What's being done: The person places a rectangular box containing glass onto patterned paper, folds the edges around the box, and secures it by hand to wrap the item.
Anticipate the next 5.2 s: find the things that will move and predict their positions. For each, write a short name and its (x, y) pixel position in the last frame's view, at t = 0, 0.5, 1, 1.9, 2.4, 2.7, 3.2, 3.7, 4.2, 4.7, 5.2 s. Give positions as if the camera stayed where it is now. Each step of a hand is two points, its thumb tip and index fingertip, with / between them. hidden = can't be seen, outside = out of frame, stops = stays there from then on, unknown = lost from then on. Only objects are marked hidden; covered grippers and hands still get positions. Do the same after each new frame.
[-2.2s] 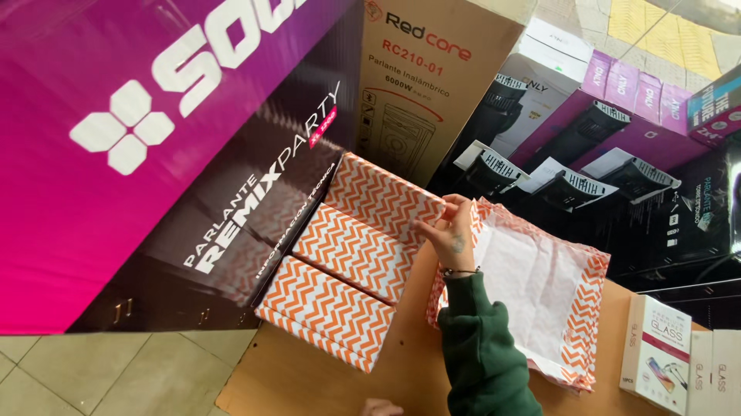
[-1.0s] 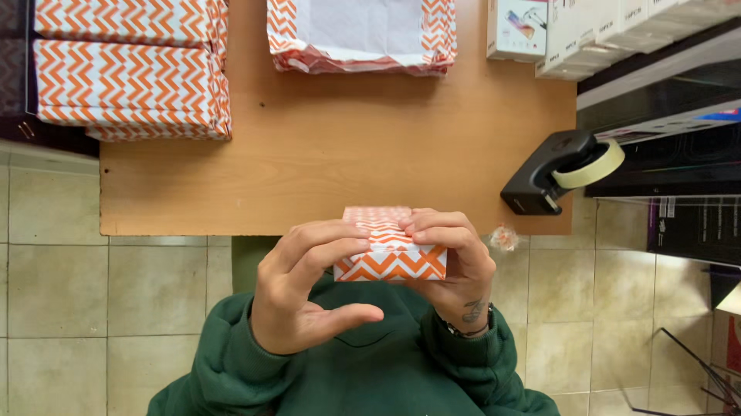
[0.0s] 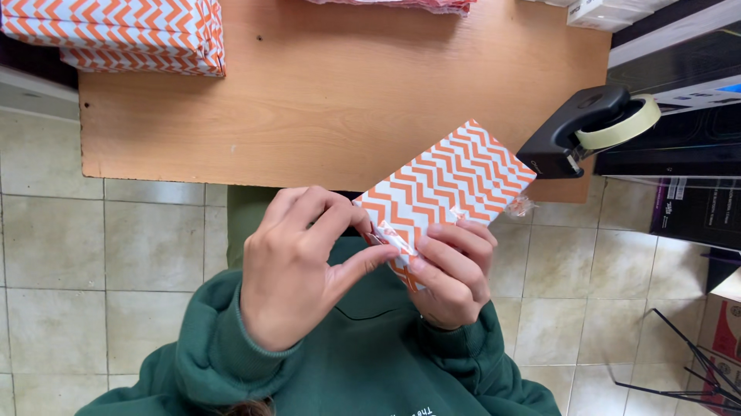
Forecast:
box wrapped in orange chevron paper: (446, 194) (456, 186) (451, 183) (443, 186) (403, 201) (407, 193) (394, 203) (387, 252) (377, 252) stops
left hand: (396, 246)/(363, 231) (385, 235)/(365, 223) (374, 219)/(369, 217) (381, 207)/(377, 212) (390, 228)/(385, 185) (384, 235)/(368, 180) (375, 228)/(365, 209) (383, 250)/(359, 217) (376, 244)/(373, 205) (374, 235)/(361, 199) (378, 235)/(366, 202)
right hand: (393, 257)/(416, 265) (402, 256)/(402, 264) (404, 242)/(399, 250) (412, 223)/(406, 225) (390, 226)/(428, 219) (386, 243)/(408, 233) (384, 242)/(411, 224) (399, 249)/(385, 242) (387, 249)/(390, 250) (396, 236)/(395, 243) (388, 238)/(392, 240)

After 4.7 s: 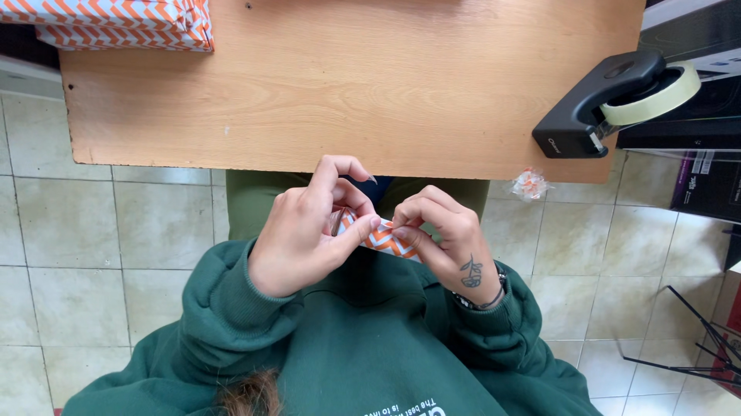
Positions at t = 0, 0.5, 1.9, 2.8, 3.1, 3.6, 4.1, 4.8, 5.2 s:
box wrapped in orange chevron paper: (377, 235) (377, 235) (382, 227) (379, 238) (378, 243) (430, 266) (438, 276) (453, 281) (464, 280)
small whitish tape scrap: (373, 179) (377, 181) hidden (366, 135) (362, 128) (454, 158) (470, 187) (497, 208) hidden
clear tape strip: hidden hidden (398, 220) (427, 218) (503, 173) hidden hidden hidden hidden
left hand: (375, 222)/(361, 183) (379, 222)/(366, 187) (392, 212)/(361, 182) (369, 268)/(364, 146) (338, 257)/(335, 137) (420, 266)/(450, 170) (414, 291)/(468, 196) (436, 301)/(486, 205) (442, 301)/(487, 204)
right hand: (399, 223)/(398, 230) (391, 224)/(395, 227) (408, 216)/(403, 223) (452, 201)/(445, 203) (517, 173)/(517, 177) (542, 186)/(553, 191) (486, 178)/(472, 193) (513, 202)/(488, 219) (555, 185)/(542, 204)

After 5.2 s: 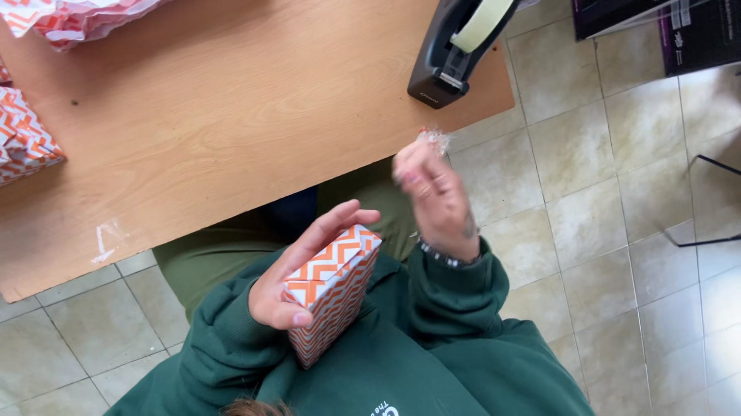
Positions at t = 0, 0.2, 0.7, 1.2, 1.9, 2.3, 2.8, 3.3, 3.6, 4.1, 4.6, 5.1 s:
box wrapped in orange chevron paper: (330, 292) (328, 291) (316, 283) (258, 273) (272, 241) (258, 254) (248, 256) (239, 268) (231, 274) (252, 258) (259, 241) (251, 246)
left hand: (296, 329)/(345, 200) (300, 325)/(347, 196) (303, 327)/(318, 185) (296, 334)/(222, 214) (249, 287)/(218, 234) (178, 259)/(190, 250) (217, 315)/(230, 287) (232, 306)/(234, 296) (210, 310)/(218, 300) (242, 281)/(237, 285) (242, 276)/(239, 280) (262, 384)/(229, 245)
right hand: (423, 146)/(422, 168) (432, 135)/(443, 150) (382, 219)/(395, 200) (291, 382)/(279, 264) (275, 282)/(277, 275) (272, 287)/(276, 287) (281, 291)/(276, 292) (269, 310)/(262, 310) (266, 313)/(262, 308) (263, 299)/(258, 300) (272, 288)/(264, 294) (286, 281)/(285, 276)

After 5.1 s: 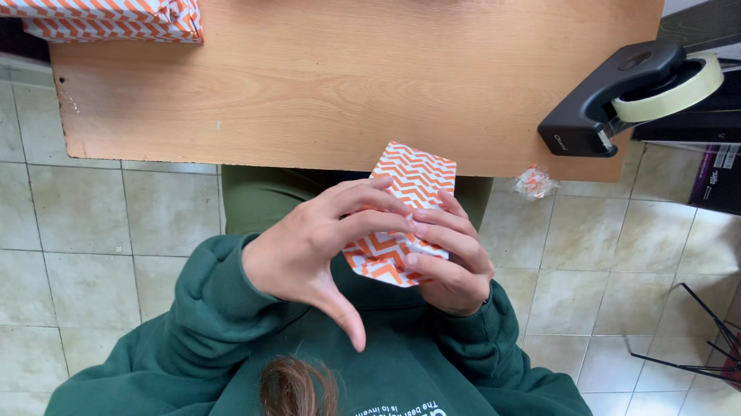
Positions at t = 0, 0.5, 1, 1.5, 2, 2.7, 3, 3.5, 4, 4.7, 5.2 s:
box wrapped in orange chevron paper: (402, 214) (388, 180) (392, 178) (402, 201) (403, 206) (392, 222) (356, 255) (346, 298) (349, 301) (350, 303) (338, 262)
clear tape strip: hidden hidden hidden hidden hidden hidden hidden hidden (405, 239) (421, 244) (528, 175)
left hand: (370, 347)/(403, 208) (407, 255)/(341, 146) (392, 245)/(364, 154) (366, 200)/(381, 168) (366, 197)/(384, 172) (384, 219)/(372, 143) (387, 210)/(401, 169) (388, 227)/(403, 213) (396, 235)/(406, 219) (398, 265)/(401, 221) (351, 202)/(338, 154)
right hand: (411, 259)/(413, 254) (416, 250)/(421, 216) (392, 232)/(400, 225) (374, 236)/(380, 234) (377, 235)/(381, 237) (418, 218)/(418, 186) (413, 202)/(410, 177) (405, 227)/(401, 230) (419, 230)/(409, 235) (435, 233)/(423, 236) (537, 166)/(536, 169)

